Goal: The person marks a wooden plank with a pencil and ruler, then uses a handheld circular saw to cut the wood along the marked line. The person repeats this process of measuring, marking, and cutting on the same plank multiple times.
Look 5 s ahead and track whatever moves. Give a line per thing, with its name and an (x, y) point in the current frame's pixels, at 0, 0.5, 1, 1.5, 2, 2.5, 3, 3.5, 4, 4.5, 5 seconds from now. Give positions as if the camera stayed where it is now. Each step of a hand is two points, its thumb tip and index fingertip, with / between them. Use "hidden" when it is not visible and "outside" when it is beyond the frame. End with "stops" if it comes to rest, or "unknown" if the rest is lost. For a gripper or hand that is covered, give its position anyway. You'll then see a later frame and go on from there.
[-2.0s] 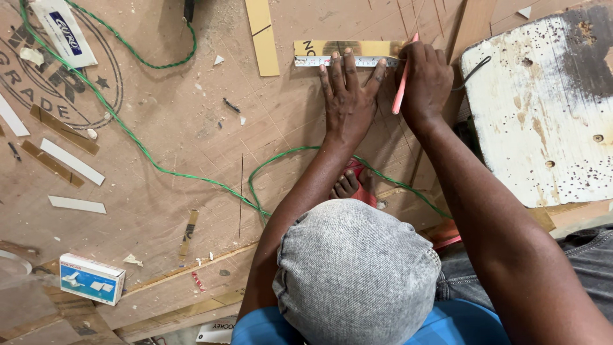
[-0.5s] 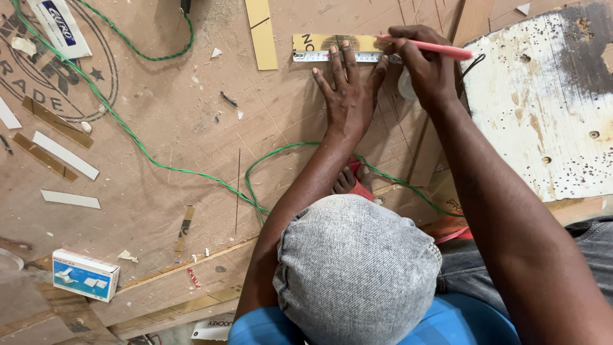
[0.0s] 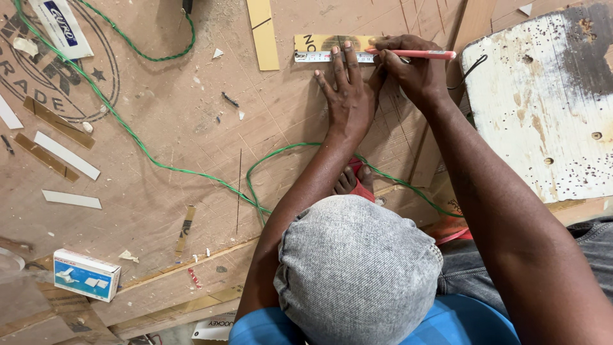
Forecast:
gold laminate strip marked NO: (347, 42) (347, 42) (347, 42) (347, 42) (347, 42) (347, 42) (347, 42) (347, 42) (347, 42) (346, 48) (353, 10)
white tape measure: (365, 58) (364, 60) (364, 60) (366, 58) (365, 57) (366, 57) (368, 54) (371, 53) (375, 122) (357, 150) (357, 150)
pink pencil: (412, 54) (410, 55) (410, 55) (411, 53) (412, 51) (412, 51) (414, 49) (412, 68) (380, 123) (401, 145) (402, 136)
wooden plank: (465, 43) (465, 43) (465, 43) (465, 43) (465, 43) (465, 43) (465, 43) (465, 43) (465, 43) (465, 43) (443, 72)
left hand: (364, 85)/(353, 78) (364, 87)/(354, 73) (364, 86)/(355, 69) (364, 88)/(355, 83) (365, 85)/(357, 75) (364, 84)/(359, 73) (364, 81)/(355, 62) (366, 78)/(386, 54) (341, 126)/(346, 102) (317, 61)/(323, 36) (329, 36)/(324, 9)
right hand: (384, 53)/(381, 45) (384, 55)/(379, 47) (383, 55)/(381, 46) (382, 53)/(380, 46) (383, 51)/(380, 44) (384, 51)/(381, 43) (386, 48)/(384, 41) (404, 60)/(398, 40) (374, 131)/(374, 97) (398, 166)/(398, 122) (401, 143)/(399, 113)

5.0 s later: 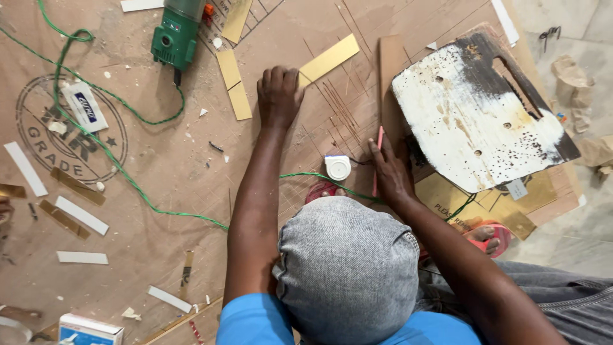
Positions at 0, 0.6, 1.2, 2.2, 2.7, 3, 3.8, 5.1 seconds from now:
gold laminate strip marked NO: (314, 70) (300, 60) (309, 65) (328, 60) stops
pink pencil: (377, 158) (386, 144) (367, 130) (342, 133) stops
wooden plank: (391, 101) (362, 78) (326, 51) (311, 63) (315, 59) stops
left hand: (303, 91)/(295, 74) (299, 78)/(292, 52) (297, 71)/(279, 54) (320, 104)/(308, 69) stops
right hand: (379, 165)/(370, 140) (374, 148)/(386, 118) (360, 128)/(364, 101) (343, 134)/(342, 106) (344, 131)/(344, 105) stops

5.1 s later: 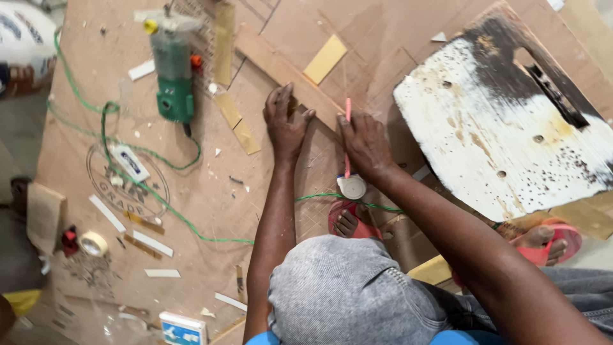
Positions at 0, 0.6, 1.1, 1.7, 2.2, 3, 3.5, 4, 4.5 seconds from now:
wooden plank: (292, 80) (294, 81) (294, 80) (293, 80) (295, 82) (293, 83) (297, 82) (300, 85) (305, 86)
left hand: (315, 114)/(291, 84) (317, 113)/(292, 83) (316, 114)/(291, 84) (317, 111)/(292, 82) (318, 111)/(293, 82) (318, 113)/(293, 83) (330, 113)/(289, 73) (331, 121)/(292, 73) (335, 120)/(296, 72)
right hand: (350, 136)/(341, 114) (352, 136)/(343, 112) (352, 135)/(344, 110) (353, 136)/(344, 111) (354, 135)/(345, 111) (353, 137)/(345, 112) (353, 138)/(346, 111) (355, 140)/(346, 115) (357, 155)/(348, 134)

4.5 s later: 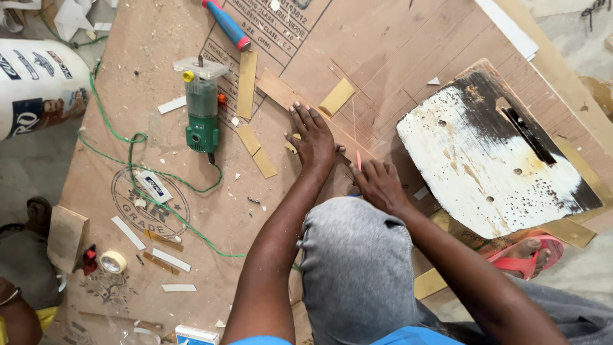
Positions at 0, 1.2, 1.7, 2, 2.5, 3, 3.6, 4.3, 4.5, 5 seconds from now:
pink pencil: (359, 163) (303, 180) stops
wooden plank: (314, 119) (330, 113) (330, 101) (336, 105) (326, 107) (328, 106) (336, 108) (343, 109) (344, 108) (340, 105)
green circular saw with white base plate: (493, 153) (503, 129) (448, 112) (407, 145) (422, 105) (390, 92) (364, 108) (350, 117) (350, 119) (349, 114)
left hand: (341, 149)/(307, 107) (342, 117)/(311, 84) (353, 128)/(318, 81) (357, 129)/(318, 81) (348, 128)/(311, 83) (354, 132)/(312, 85) (354, 129)/(315, 86) (344, 121)/(320, 87) (331, 119)/(319, 83) (339, 119)/(314, 82)
right hand: (361, 181)/(352, 162) (532, 144)/(517, 145) (549, 98)/(547, 94) (487, 127)/(486, 97) (465, 116)/(470, 85) (433, 113)/(432, 83) (425, 125)/(423, 104) (407, 126)/(411, 116) (409, 127)/(409, 117) (414, 122)/(415, 117)

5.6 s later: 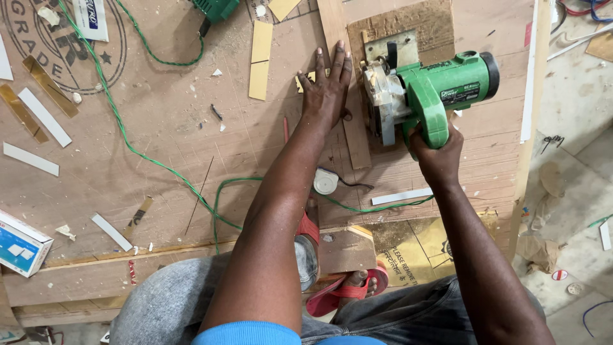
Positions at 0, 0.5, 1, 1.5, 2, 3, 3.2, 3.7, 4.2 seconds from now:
gold laminate strip marked NO: (308, 80) (308, 80) (308, 80) (308, 80) (308, 80) (310, 85) (312, 89) (322, 81) (328, 80)
wooden plank: (349, 81) (346, 79) (350, 85) (347, 76) (346, 76) (332, 83) (329, 77) (315, 95) (317, 103)
green circular saw with white base plate: (421, 88) (413, 43) (449, 94) (510, 167) (489, 188) (482, 203) stops
left hand: (324, 94)/(349, 52) (350, 119)/(349, 53) (339, 105)/(353, 46) (345, 116)/(351, 44) (346, 111)/(351, 40) (294, 102)/(293, 82) (293, 101)/(290, 82) (289, 92)/(292, 73) (298, 95)/(292, 70)
right hand: (415, 132)/(418, 131) (409, 80)/(413, 76) (461, 112)/(474, 89) (489, 217)/(491, 220) (448, 210)/(444, 206) (316, 248)/(324, 250) (337, 159)/(366, 142) (322, 181)/(346, 161) (321, 188)/(340, 166)

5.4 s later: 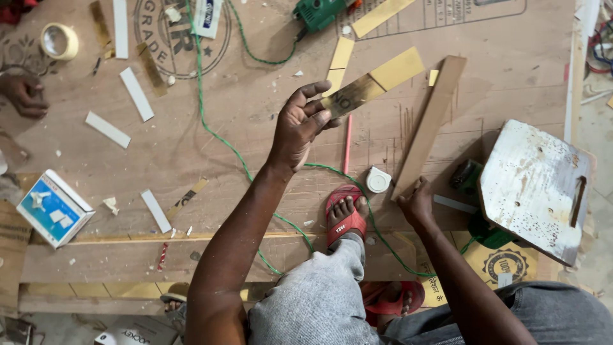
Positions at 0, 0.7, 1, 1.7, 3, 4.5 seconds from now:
gold laminate strip marked NO: (372, 84) (364, 72) (365, 67) (372, 63) (373, 50) (289, 82)
left hand: (328, 114)/(327, 83) (316, 108)/(313, 80) (313, 105)/(309, 77) (322, 107)/(315, 73) (322, 101)/(316, 61) (266, 106)/(258, 94)
right hand: (399, 198)/(420, 177) (395, 195)/(417, 176) (395, 195)/(416, 178) (398, 192)/(416, 172) (402, 193)/(416, 173) (392, 194)/(398, 181)

